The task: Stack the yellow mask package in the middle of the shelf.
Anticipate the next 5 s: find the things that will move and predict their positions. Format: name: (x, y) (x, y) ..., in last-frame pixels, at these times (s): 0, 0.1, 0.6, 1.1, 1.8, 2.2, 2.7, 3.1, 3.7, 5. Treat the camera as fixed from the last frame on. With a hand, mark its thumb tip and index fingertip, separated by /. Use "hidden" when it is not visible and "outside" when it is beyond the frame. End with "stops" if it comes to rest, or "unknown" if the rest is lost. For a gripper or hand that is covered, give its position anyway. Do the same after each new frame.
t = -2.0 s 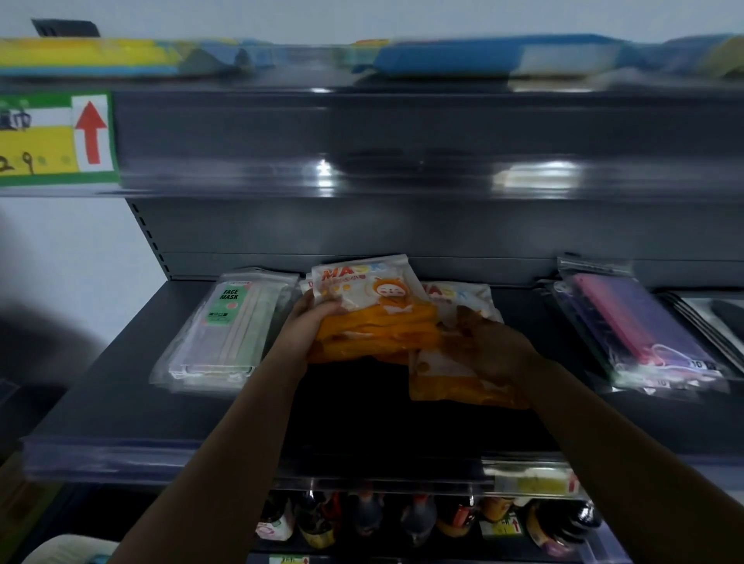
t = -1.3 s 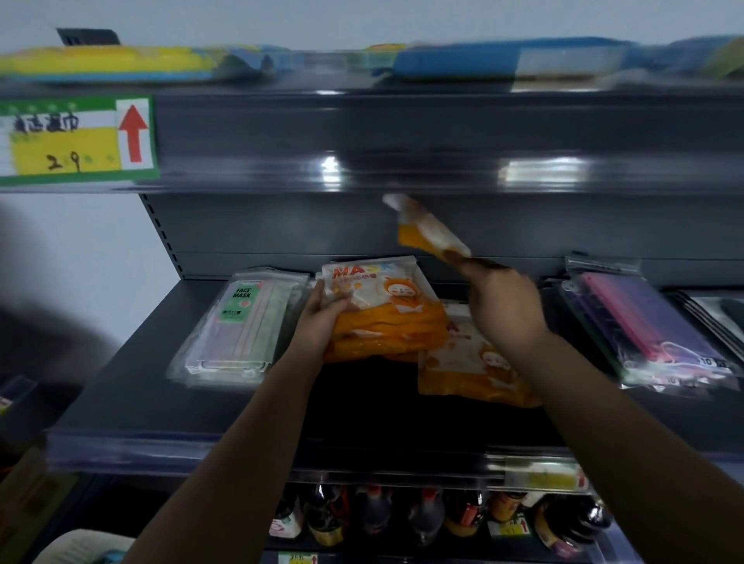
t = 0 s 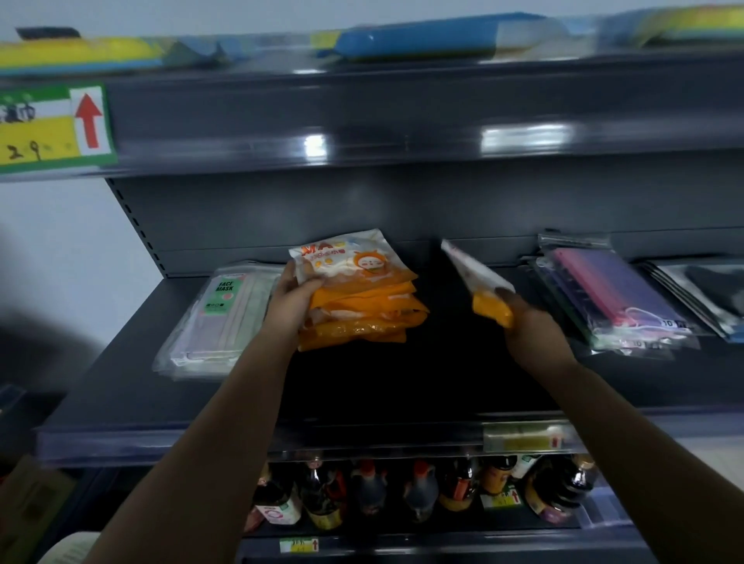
stack of yellow-orange mask packages: (358, 302) (359, 301) (351, 308) (363, 295) (429, 288) (426, 287) (422, 278) (426, 286) (418, 287) (424, 291)
yellow-orange mask package: (479, 283) (474, 256) (346, 260) (361, 260) (429, 259) (424, 258) (420, 243) (427, 249) stops
left hand: (328, 272)/(309, 258) (330, 272)/(306, 256) (289, 256)/(330, 268) (325, 256)/(324, 263) (397, 251)/(384, 252) (451, 321)/(430, 268) (442, 302)/(422, 260) (421, 269)/(397, 235) (398, 254)/(395, 263) (401, 252)/(390, 250)
right hand: (510, 323)/(498, 286) (501, 300)/(490, 261) (340, 295)/(350, 247) (420, 248)/(394, 272) (474, 252)/(468, 260) (459, 270)/(471, 241) (445, 313)/(452, 260) (484, 265)/(495, 253) (472, 237)/(438, 255) (432, 370)/(409, 350)

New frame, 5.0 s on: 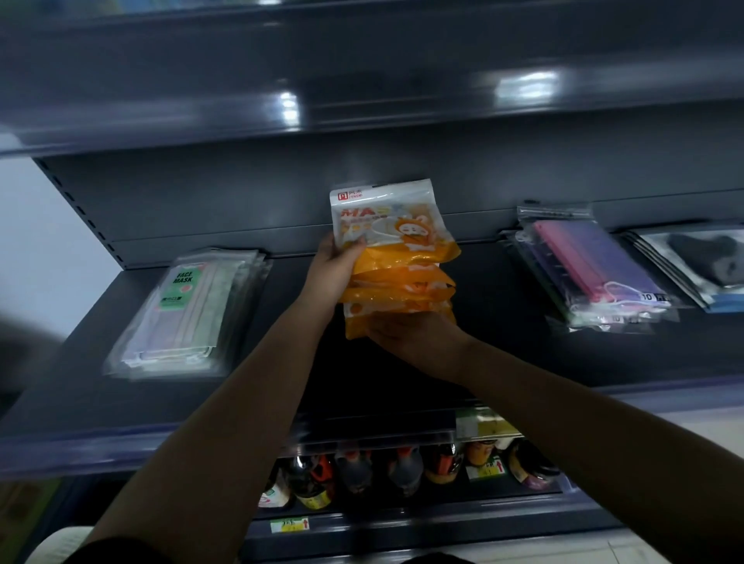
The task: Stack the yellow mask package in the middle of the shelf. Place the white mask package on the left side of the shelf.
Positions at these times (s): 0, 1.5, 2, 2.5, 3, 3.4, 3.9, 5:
white mask packages in clear wrap: (186, 313) (186, 313) (186, 313) (186, 313) (186, 313) (199, 307) (228, 301) (217, 303)
pink and purple mask packages: (591, 267) (591, 267) (591, 267) (591, 267) (591, 267) (591, 267) (591, 267) (561, 263)
left hand: (366, 233)/(356, 231) (376, 237)/(352, 214) (355, 253)/(333, 247) (390, 301)/(370, 273) (289, 327)/(257, 295) (167, 344)/(130, 336) (193, 347)/(181, 329) (590, 322)/(547, 284)
right hand: (406, 355)/(381, 336) (451, 241)/(455, 227) (461, 251)/(459, 243) (438, 297)/(442, 280) (397, 337)/(370, 291) (205, 377)/(230, 313) (212, 354)/(233, 315) (638, 307)/(639, 277)

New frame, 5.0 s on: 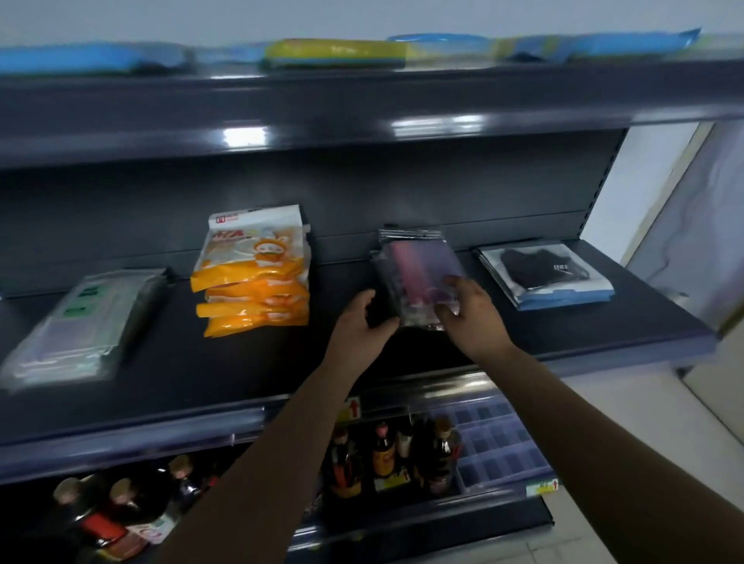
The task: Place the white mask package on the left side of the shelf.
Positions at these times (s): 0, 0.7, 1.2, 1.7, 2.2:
pink and purple mask packages: (421, 277) (410, 283) (417, 294) (416, 289) (405, 283)
left hand: (397, 319)/(374, 291) (408, 296)/(406, 279) (393, 266)/(389, 256) (403, 282)/(400, 276) (398, 289)/(395, 274)
right hand: (436, 305)/(442, 281) (433, 285)/(432, 279) (439, 256)/(439, 254) (454, 280)/(442, 275) (443, 280)/(433, 273)

